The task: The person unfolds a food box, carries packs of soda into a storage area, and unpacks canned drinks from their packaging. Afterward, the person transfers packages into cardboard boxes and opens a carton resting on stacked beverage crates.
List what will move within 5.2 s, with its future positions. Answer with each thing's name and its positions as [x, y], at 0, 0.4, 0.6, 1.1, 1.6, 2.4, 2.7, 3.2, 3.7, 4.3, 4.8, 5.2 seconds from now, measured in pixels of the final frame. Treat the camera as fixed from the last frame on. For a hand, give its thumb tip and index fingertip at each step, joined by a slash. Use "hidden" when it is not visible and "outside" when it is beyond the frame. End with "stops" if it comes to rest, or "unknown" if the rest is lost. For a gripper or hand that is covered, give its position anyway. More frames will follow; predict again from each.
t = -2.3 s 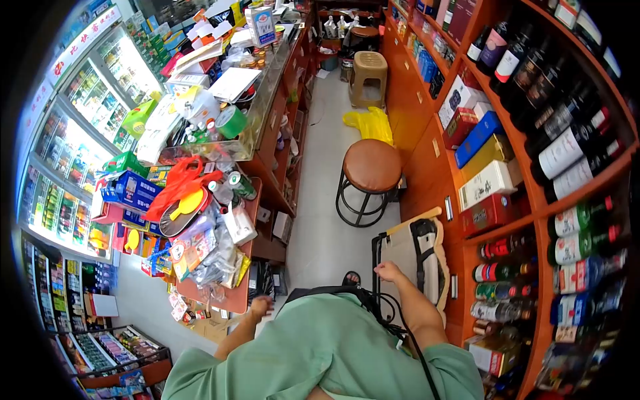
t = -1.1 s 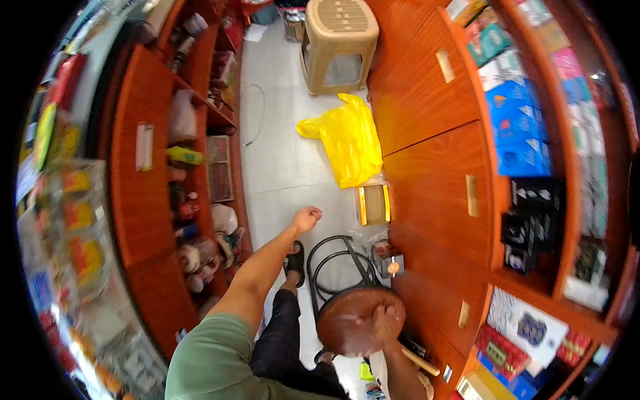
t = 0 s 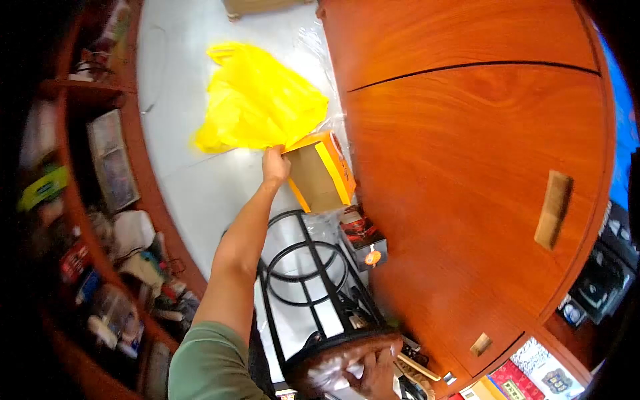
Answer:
yellow cardboard food box: [320, 173] [313, 297] outside outside outside outside outside outside outside outside stops
yellow plastic bag: [260, 102] [133, 203] outside outside outside outside outside outside outside outside outside outside
left hand: [282, 158]/[282, 151] [206, 316]/[209, 300] outside outside outside outside outside outside outside outside outside outside
right hand: [351, 373]/[364, 360] [351, 388]/[375, 370] outside outside outside outside outside outside outside outside outside outside

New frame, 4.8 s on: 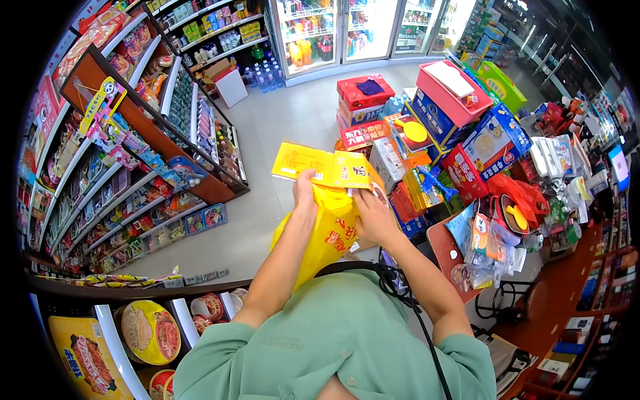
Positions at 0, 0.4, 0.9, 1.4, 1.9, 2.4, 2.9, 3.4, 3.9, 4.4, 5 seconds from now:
yellow cardboard food box: [328, 169] [342, 169] [359, 177] [364, 188] [393, 230] [388, 239] [449, 245] [476, 267] [488, 321] [386, 337] [338, 302]
yellow plastic bag: [322, 232] [312, 218] [331, 242] [352, 235] [361, 266] [391, 387] [583, 325] [552, 312] [535, 328] [535, 328] hidden
left hand: [311, 167]/[313, 164] [313, 173]/[319, 164] [352, 190]/[350, 179] [344, 170]/[364, 172] [391, 220]/[403, 226] [383, 227]/[388, 223] [450, 241]/[445, 238] [479, 268]/[473, 263] [482, 320]/[477, 313] [381, 338]/[362, 335] [343, 299]/[329, 302]
right hand: [363, 216]/[361, 194] [385, 194]/[381, 190] [386, 207]/[387, 204] [396, 251]/[405, 219] [396, 284]/[408, 266] [411, 393]/[415, 391] [575, 347]/[579, 348] [534, 322]/[535, 332] [503, 315]/[510, 300] [413, 327]/[419, 319] [348, 284]/[351, 276]

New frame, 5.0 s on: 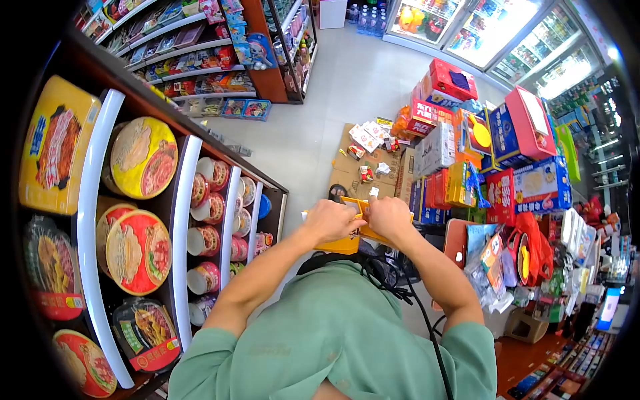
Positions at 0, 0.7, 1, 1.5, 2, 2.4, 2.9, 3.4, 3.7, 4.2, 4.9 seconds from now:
yellow cardboard food box: [355, 225] [340, 110] [319, 96] [237, 85] [180, 99] [150, 101] [113, 119] [102, 99] [94, 105] [84, 119] [76, 129]
left hand: [364, 223]/[347, 220] [339, 54]/[328, 63] [307, 40]/[301, 53] [209, 43]/[206, 51] [153, 67]/[153, 73] [118, 75]/[115, 81] [94, 107]/[93, 111] [85, 101]/[84, 106] [73, 111]/[72, 118] [66, 116]/[66, 119] [60, 125]/[61, 127]
right hand: [373, 214]/[379, 208] [360, 70]/[371, 68] [313, 44]/[320, 42] [230, 47]/[230, 47] [160, 67]/[171, 63] [128, 78]/[137, 74] [95, 101]/[100, 101] [88, 92]/[88, 93] [80, 93]/[80, 95] [72, 109]/[72, 109] [64, 122]/[64, 123]

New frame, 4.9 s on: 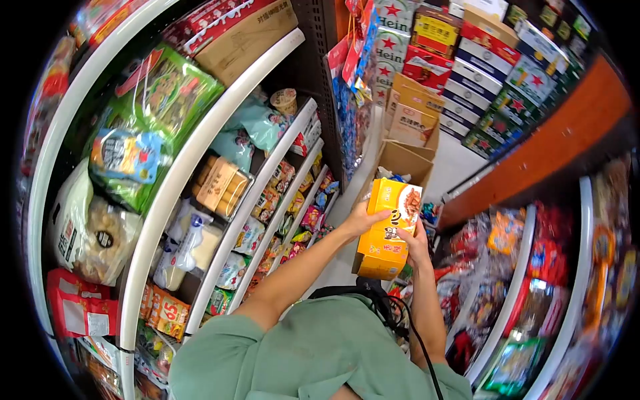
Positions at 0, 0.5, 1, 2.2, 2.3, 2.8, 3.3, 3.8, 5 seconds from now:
yellow cardboard food box: [389, 228] [399, 198] stops
clear box of pastry rolls: [220, 186] [220, 186] [220, 186] [218, 187] [222, 181] [254, 197] [229, 184] [196, 234] [196, 233]
white and blue wrapped cake: [197, 243] [197, 243] [197, 243] [197, 243] [197, 243] [198, 243] [184, 273] [185, 276] [182, 283]
teal snack bag: [262, 123] [262, 123] [262, 123] [262, 123] [262, 123] [262, 123] [262, 123] [262, 123] [260, 107]
left hand: [390, 213]/[391, 202] [407, 158]/[399, 154] [341, 219]/[330, 223] [314, 345]/[319, 346] [299, 336]/[304, 338] [209, 251]/[182, 237] [193, 291]/[168, 273] [192, 289]/[169, 273] [205, 304]/[181, 295]
right hand: [398, 231]/[406, 211] [408, 187]/[408, 182] [414, 185]/[415, 196] [231, 175]/[243, 165] [234, 167]/[245, 160] [269, 167]/[270, 166] [238, 159]/[235, 147] [189, 217]/[181, 196] [255, 124]/[259, 108]

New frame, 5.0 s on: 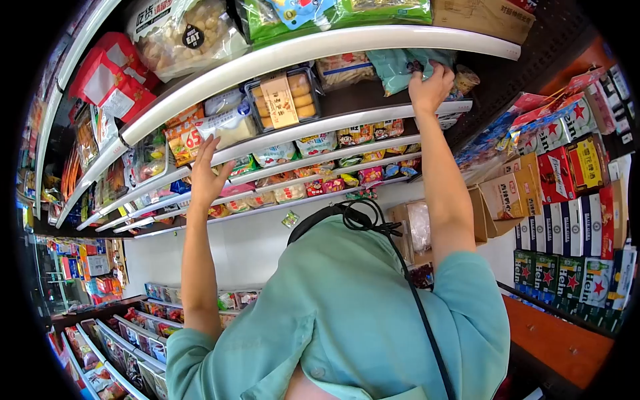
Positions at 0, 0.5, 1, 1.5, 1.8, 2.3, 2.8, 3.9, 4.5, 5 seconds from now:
left hand: [231, 163]/[218, 138] [252, 196]/[246, 184] [280, 299]/[282, 302] [268, 283]/[271, 284] [263, 270]/[265, 272] [283, 288]/[285, 291] [281, 277]/[284, 279] [248, 311]/[252, 312] [213, 302]/[217, 306] [187, 312]/[188, 312]
right hand: [417, 72]/[432, 65] [332, 140]/[329, 138] [333, 201]/[331, 200] [366, 225]/[369, 224] [370, 234]/[373, 234] [370, 221]/[367, 226] [365, 213]/[367, 218] [254, 227]/[262, 223] [180, 259]/[183, 254] [152, 262]/[155, 260]

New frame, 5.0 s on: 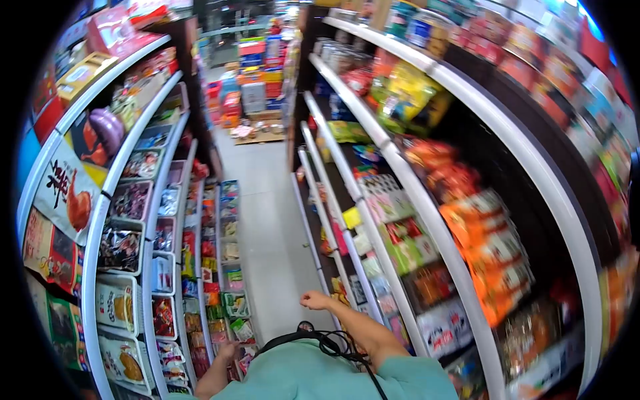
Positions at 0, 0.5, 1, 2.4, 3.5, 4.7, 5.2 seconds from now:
left hand: [237, 344]/[239, 347] [234, 312]/[236, 315] [213, 187]/[214, 191] [229, 105]/[229, 108] [200, 116]/[200, 117] [206, 84]/[205, 86] [215, 83]/[216, 81]
right hand: [299, 303]/[301, 304] [287, 252]/[290, 254] [285, 179]/[287, 181] [269, 104]/[270, 105] [237, 89]/[238, 90] [235, 86]/[234, 87] [213, 96]/[212, 97]

